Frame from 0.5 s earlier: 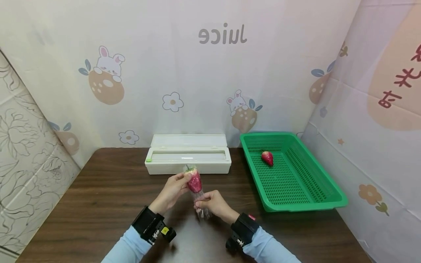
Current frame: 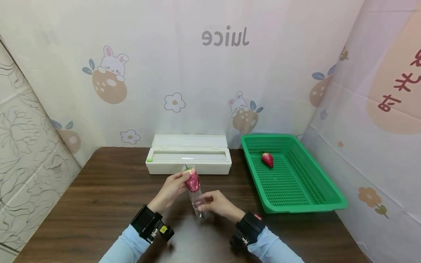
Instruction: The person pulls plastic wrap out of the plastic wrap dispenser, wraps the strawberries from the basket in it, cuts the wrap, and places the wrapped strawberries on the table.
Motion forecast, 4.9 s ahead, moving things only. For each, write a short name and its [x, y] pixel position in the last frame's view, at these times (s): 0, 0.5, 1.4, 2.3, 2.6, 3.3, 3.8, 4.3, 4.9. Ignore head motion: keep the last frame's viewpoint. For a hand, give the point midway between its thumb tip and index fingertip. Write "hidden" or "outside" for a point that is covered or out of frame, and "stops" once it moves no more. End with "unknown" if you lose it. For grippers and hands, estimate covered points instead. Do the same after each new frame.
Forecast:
strawberry in plastic wrap: [192, 180] [188, 175] [201, 201] [203, 202] [203, 201] [204, 201] [203, 201] stops
left hand: [196, 173] [193, 169] [206, 195] [208, 195] [206, 196] [203, 197] [204, 201] [203, 202] [201, 200]
right hand: [203, 206] [208, 197] [206, 196] [207, 187] [209, 184] stops

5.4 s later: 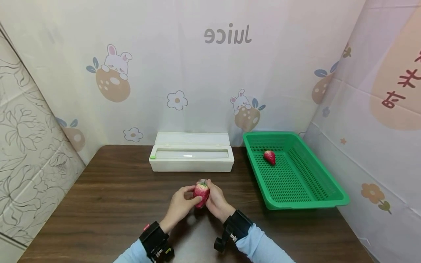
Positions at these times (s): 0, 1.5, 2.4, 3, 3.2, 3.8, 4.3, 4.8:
strawberry in plastic wrap: [201, 194] [119, 160] [120, 166] [122, 163] [119, 166] stops
left hand: [205, 193] [123, 164] [123, 170] [126, 166] [142, 164] [176, 173] [169, 150] [167, 156]
right hand: [210, 181] [212, 201] [218, 209] [218, 212] [219, 210] [219, 186] [228, 155] [229, 157]

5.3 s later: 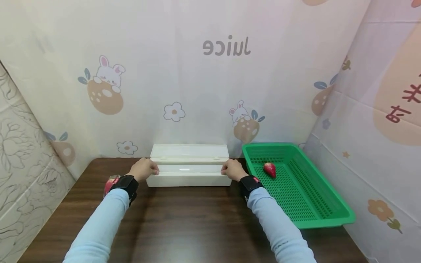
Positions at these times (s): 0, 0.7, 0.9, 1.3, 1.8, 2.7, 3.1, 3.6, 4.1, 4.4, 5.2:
clear plastic wrap sheet: hidden hidden hidden [191, 169] [190, 167] [190, 160] [190, 156] [191, 153] [190, 150] [190, 147] [189, 146]
left hand: [163, 174] [163, 173] [163, 170] [162, 166] [163, 165] [160, 154] [158, 147] [158, 139] [156, 131] [156, 126] [151, 122]
right hand: [228, 174] [228, 173] [229, 171] [229, 166] [227, 168] [232, 156] [234, 149] [236, 140] [237, 133] [237, 129] [242, 126]

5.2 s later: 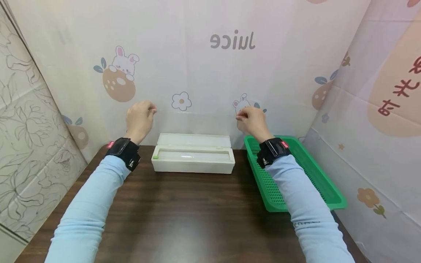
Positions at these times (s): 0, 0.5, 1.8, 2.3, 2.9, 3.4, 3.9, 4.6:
clear plastic wrap sheet: [195, 133] [194, 144] [193, 193] stops
left hand: [161, 109] [154, 132] [156, 223] [159, 228] stops
right hand: [244, 117] [248, 134] [243, 220] [240, 225] stops

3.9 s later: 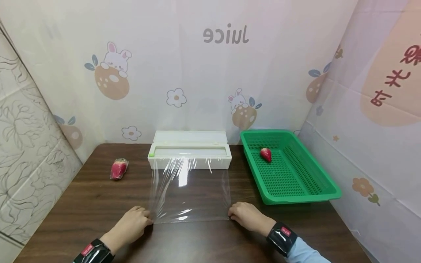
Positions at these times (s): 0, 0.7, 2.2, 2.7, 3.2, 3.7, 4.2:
clear plastic wrap sheet: [190, 191] [190, 190] [192, 193] [196, 179] stops
left hand: [152, 225] [154, 224] [161, 218] [191, 197] [203, 195] [201, 197] [201, 197]
right hand: [237, 220] [237, 219] [237, 218] [251, 165] [278, 149] [279, 153] [275, 156]

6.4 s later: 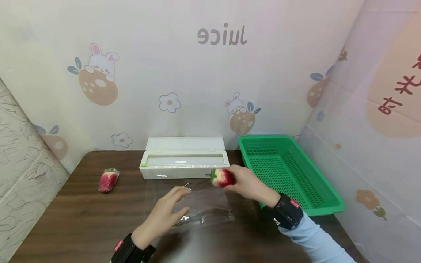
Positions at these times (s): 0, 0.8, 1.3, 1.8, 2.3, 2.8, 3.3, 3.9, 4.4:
red strawberry: [222, 178] [197, 202] [192, 196] [190, 203] [189, 207] stops
right hand: [229, 180] [204, 204] [201, 198] [197, 205] [197, 209] [197, 208] [201, 213] [204, 230] [204, 224]

